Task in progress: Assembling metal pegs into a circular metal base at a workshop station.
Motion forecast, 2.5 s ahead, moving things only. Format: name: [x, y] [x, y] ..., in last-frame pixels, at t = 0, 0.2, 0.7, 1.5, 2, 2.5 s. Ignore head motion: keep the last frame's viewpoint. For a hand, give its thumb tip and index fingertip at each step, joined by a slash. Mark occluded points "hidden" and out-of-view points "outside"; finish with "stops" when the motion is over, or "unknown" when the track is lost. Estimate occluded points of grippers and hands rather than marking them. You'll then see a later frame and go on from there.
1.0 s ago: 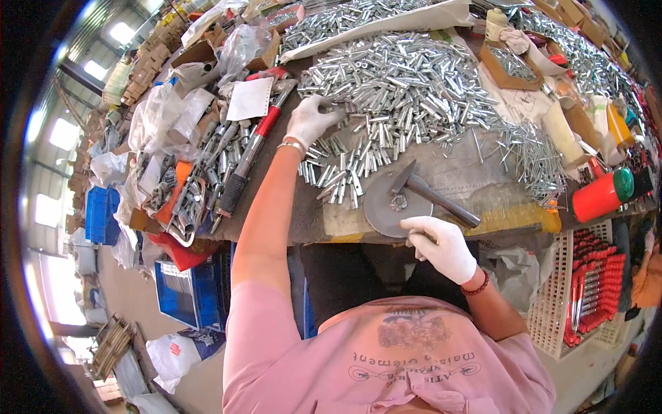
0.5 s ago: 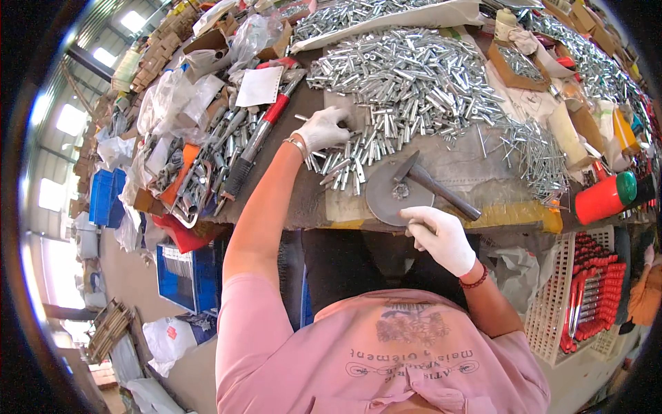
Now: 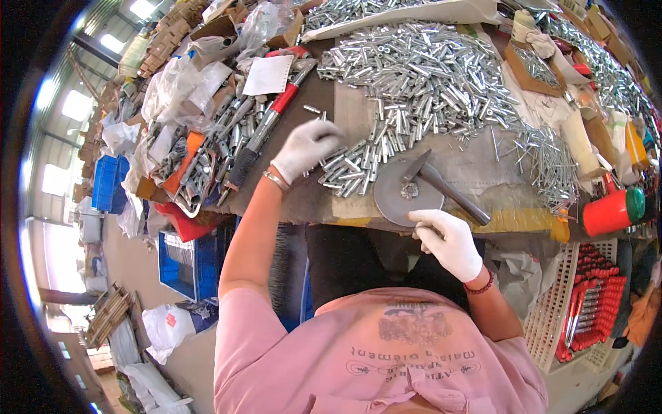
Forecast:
bunch of silver metal pegs: [312, 161] [301, 162] [310, 166] [303, 193] stops
silver metal peg: hidden hidden hidden [287, 185] [294, 166] [284, 160]
left hand: [328, 139]/[332, 131] [316, 116]/[311, 108] [312, 150]/[306, 145] [285, 161]/[289, 148] [286, 175]/[284, 167] [293, 140]/[288, 136]

